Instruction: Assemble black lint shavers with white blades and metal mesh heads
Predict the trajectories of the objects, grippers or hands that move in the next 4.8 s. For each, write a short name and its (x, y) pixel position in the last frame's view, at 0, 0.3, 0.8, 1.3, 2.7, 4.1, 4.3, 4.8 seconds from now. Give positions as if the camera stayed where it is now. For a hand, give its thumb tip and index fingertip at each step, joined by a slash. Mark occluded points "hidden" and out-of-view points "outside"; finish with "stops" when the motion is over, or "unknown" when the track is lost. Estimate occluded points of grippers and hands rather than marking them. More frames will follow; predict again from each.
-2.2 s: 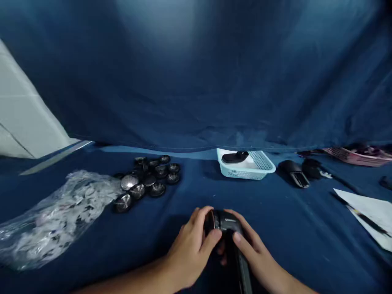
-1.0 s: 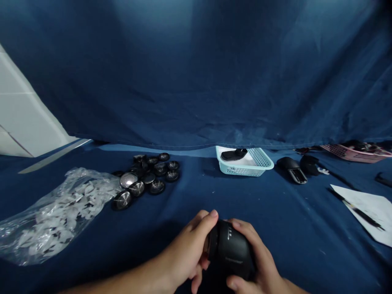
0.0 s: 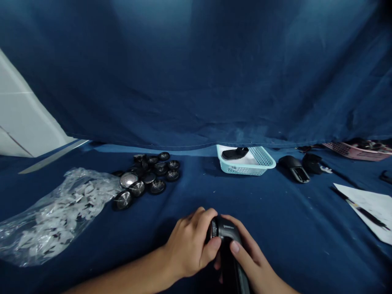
black lint shaver body: (232, 249) (231, 252) (234, 268) (238, 272) (240, 249) (237, 261) (234, 258) (233, 256)
round metal mesh head: (213, 229) (211, 226) (213, 234) (216, 243) (221, 234) (214, 229) stops
left hand: (217, 237)/(217, 215) (213, 227)/(219, 219) (216, 219)/(222, 240) (224, 245)/(225, 230) (230, 226)/(224, 236) (226, 248)/(219, 208) (220, 257)/(222, 199) (228, 248)/(224, 206)
right hand: (231, 241)/(222, 218) (228, 271)/(229, 224) outside/(239, 251) outside/(239, 240) (234, 273)/(241, 228) (235, 237)/(219, 216) (234, 237)/(219, 216) (232, 231)/(218, 217)

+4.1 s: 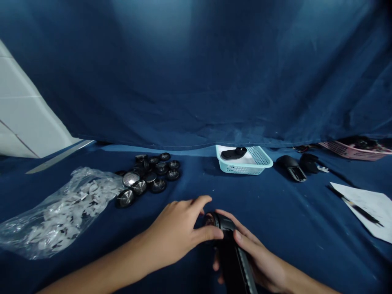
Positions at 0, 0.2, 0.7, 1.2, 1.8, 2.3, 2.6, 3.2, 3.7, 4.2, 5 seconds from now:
black lint shaver body: (233, 253) (231, 250) (229, 249) (228, 248) (228, 248) (231, 253) (236, 256) (249, 269) (247, 267) (247, 249) (251, 246)
round metal mesh head: (211, 223) (210, 225) (210, 222) (209, 216) (211, 219) (212, 223) (219, 227) (230, 249) (227, 243) (221, 217) (224, 217)
left hand: (223, 239)/(216, 204) (217, 248)/(219, 195) (224, 239)/(221, 202) (221, 219)/(219, 210) (223, 231)/(221, 213) (219, 238)/(222, 213) (226, 247)/(229, 211) outside/(233, 228) (241, 288)/(234, 223) (217, 215)/(224, 207) (215, 212)/(224, 208)
right hand: (232, 230)/(217, 212) (230, 230)/(217, 212) (229, 225)/(216, 214) (228, 224)/(216, 210) (228, 224)/(216, 211) (228, 224)/(214, 216) (232, 217)/(218, 243) (232, 223)/(222, 241) (230, 220)/(217, 250) (239, 219)/(211, 252) (240, 217)/(213, 246)

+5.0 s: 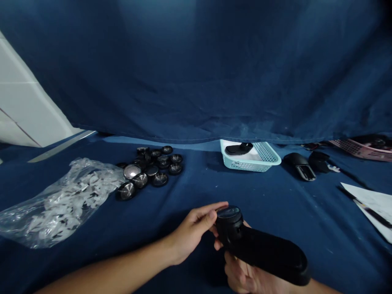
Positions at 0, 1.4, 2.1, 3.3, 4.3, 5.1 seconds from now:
black lint shaver body: (257, 247) (251, 287) (250, 278) (237, 266) (230, 277) (229, 267)
round metal mesh head: (228, 216) (230, 269) (231, 250) (228, 228) (235, 245) (228, 227)
left hand: (219, 210)/(228, 205) outside/(250, 261) outside/(247, 231) (232, 265)/(240, 210) (234, 284)/(249, 226) (227, 260)/(236, 208)

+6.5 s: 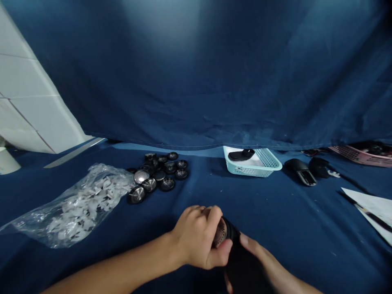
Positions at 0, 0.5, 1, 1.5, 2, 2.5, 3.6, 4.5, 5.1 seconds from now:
black lint shaver body: (244, 263) (232, 212) (239, 217) (235, 223) (242, 217) (245, 216) (227, 235) (224, 230) (224, 232)
round metal mesh head: (220, 233) (214, 202) (221, 207) (215, 219) (224, 214) (209, 204) (207, 206) stops
white rotary blade: hidden hidden hidden hidden hidden (245, 193) (231, 222) (228, 218) (232, 222)
left hand: (228, 242)/(222, 222) (216, 184)/(219, 194) (233, 217)/(227, 194) (219, 193)/(221, 230) (232, 209)/(229, 198) (214, 217)/(217, 196) (235, 248)/(231, 214) (233, 244)/(226, 202) (235, 253)/(226, 203)
right hand: (235, 228)/(222, 260) (228, 224)/(233, 192) (236, 230)/(242, 197) (241, 232)/(235, 222) (241, 230)/(246, 209) (253, 206)/(248, 191) (235, 245)/(234, 219) (234, 239)/(231, 218) (239, 243)/(229, 227)

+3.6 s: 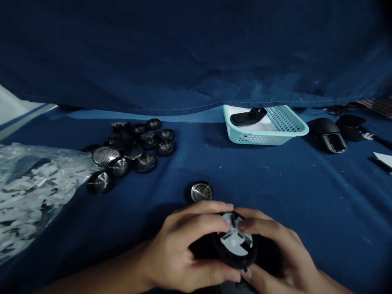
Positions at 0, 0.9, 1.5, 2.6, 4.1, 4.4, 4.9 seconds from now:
black lint shaver body: (230, 261) (223, 251) (224, 251) (223, 254) (223, 255) stops
white rotary blade: (235, 234) (230, 227) (236, 230) (233, 234) (234, 240) stops
left hand: (245, 291)/(238, 230) (239, 274)/(228, 202) (241, 281)/(228, 200) (238, 285)/(228, 200) (240, 286)/(229, 205) (241, 292)/(228, 204) (241, 291)/(228, 204)
right hand: (241, 266)/(241, 232) (240, 258)/(236, 230) (250, 269)/(231, 238) (259, 280)/(232, 235) (260, 280)/(230, 225) (278, 276)/(244, 240) (294, 232)/(266, 252)

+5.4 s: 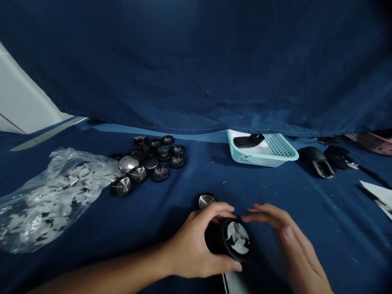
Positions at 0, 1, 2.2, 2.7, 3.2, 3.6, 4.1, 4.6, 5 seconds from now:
right hand: (286, 227)/(262, 214) (279, 221)/(257, 213) (276, 219)/(251, 212) (277, 223)/(250, 224) (279, 221)/(256, 227) (279, 248)/(252, 231) outside/(231, 240) (252, 248)/(239, 238) (239, 243)/(233, 236)

